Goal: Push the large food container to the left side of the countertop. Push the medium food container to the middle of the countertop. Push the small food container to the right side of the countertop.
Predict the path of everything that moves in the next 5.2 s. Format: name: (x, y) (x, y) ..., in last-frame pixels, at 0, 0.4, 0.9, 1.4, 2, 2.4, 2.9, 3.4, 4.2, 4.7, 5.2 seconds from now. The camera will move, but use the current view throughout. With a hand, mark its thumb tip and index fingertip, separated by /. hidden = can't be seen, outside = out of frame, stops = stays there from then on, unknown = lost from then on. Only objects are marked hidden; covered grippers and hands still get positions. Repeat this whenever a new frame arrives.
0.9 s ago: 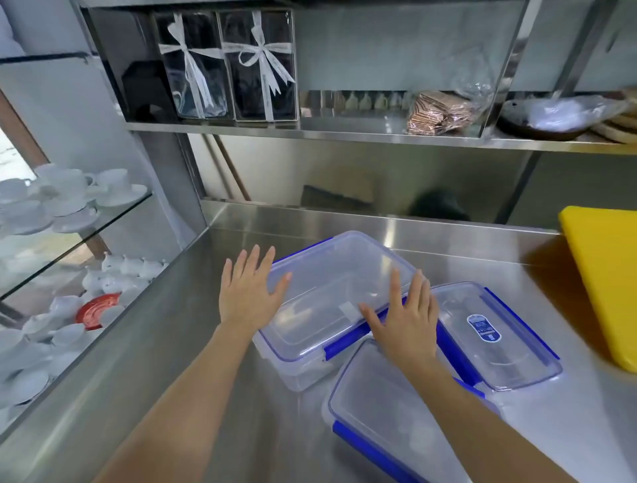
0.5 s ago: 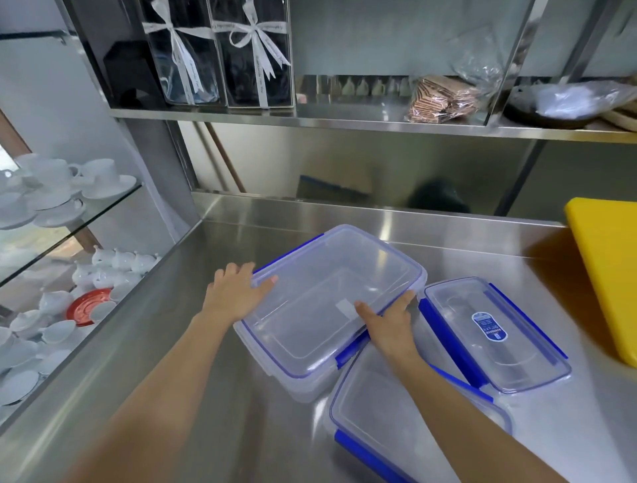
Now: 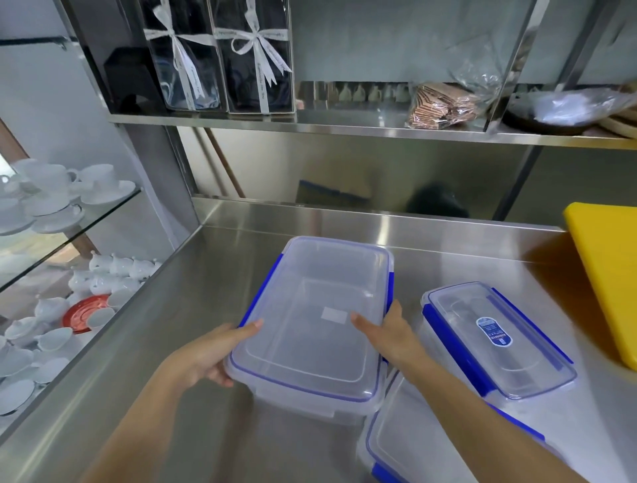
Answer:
large clear food container with blue clips: (317, 321) (297, 296) (258, 256) (252, 256) stops
small clear food container with blue label: (496, 337) (496, 337) (496, 337) (496, 337) (496, 337) (480, 338) (444, 303) (364, 262) (362, 255) stops
medium clear food container with blue clips: (433, 438) (433, 438) (433, 438) (433, 438) (433, 438) (433, 438) (433, 438) (433, 438) (433, 438) (459, 469) (433, 408)
left hand: (264, 321)/(254, 339) (235, 296)/(222, 308) (205, 256)/(197, 273) (216, 239)/(192, 239) (455, 317)/(412, 289) (470, 332)/(441, 327) (426, 295)/(408, 289) (348, 265)/(334, 251) (382, 315)/(362, 289) (413, 409)/(385, 384) (410, 390)/(375, 371)
right hand: (351, 311)/(377, 301) (333, 285)/(350, 279) (286, 241)/(303, 238) (305, 232)/(327, 225) (485, 305)/(521, 281) (491, 325)/(523, 318) (465, 298)/(483, 288) (382, 259)/(389, 254) (411, 294)/(429, 285) (438, 391)/(442, 388) (465, 366)/(486, 380)

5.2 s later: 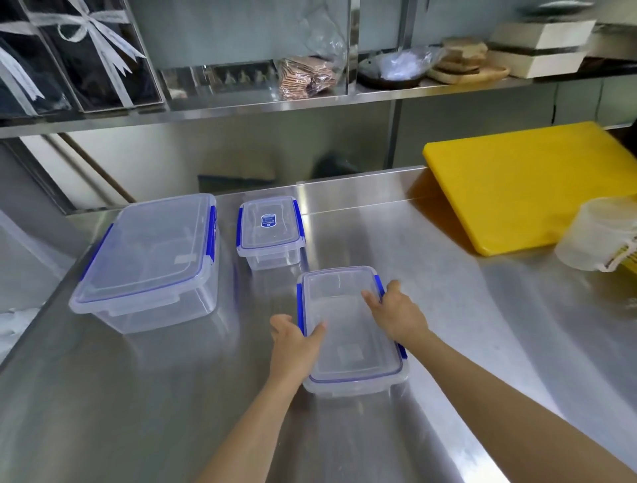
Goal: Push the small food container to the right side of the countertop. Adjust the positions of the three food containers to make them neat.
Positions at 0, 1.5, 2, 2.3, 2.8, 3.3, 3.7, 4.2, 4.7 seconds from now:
large clear food container with blue clips: (151, 257) (151, 257) (151, 257) (151, 257) (151, 257) (151, 257) (151, 257) (151, 257) (170, 255)
small clear food container with blue label: (270, 228) (270, 228) (270, 228) (270, 228) (270, 228) (302, 219) (271, 224) (301, 219) (301, 219)
medium clear food container with blue clips: (348, 329) (342, 201) (401, 194) (411, 191) (364, 185) stops
left hand: (325, 320)/(296, 318) (344, 238)/(319, 215) (394, 255)/(376, 237) (412, 246)/(391, 232) (259, 227)/(242, 220) (287, 219)/(270, 212) (244, 220)/(219, 214) (138, 248)/(109, 249) (148, 248)/(123, 245)
right hand: (366, 287)/(386, 294) (349, 229)/(355, 205) (415, 220)/(421, 199) (422, 220)/(432, 200) (302, 225)/(310, 210) (314, 220)/(321, 204) (280, 219)/(293, 205) (196, 239)/(211, 226) (194, 250)/(209, 235)

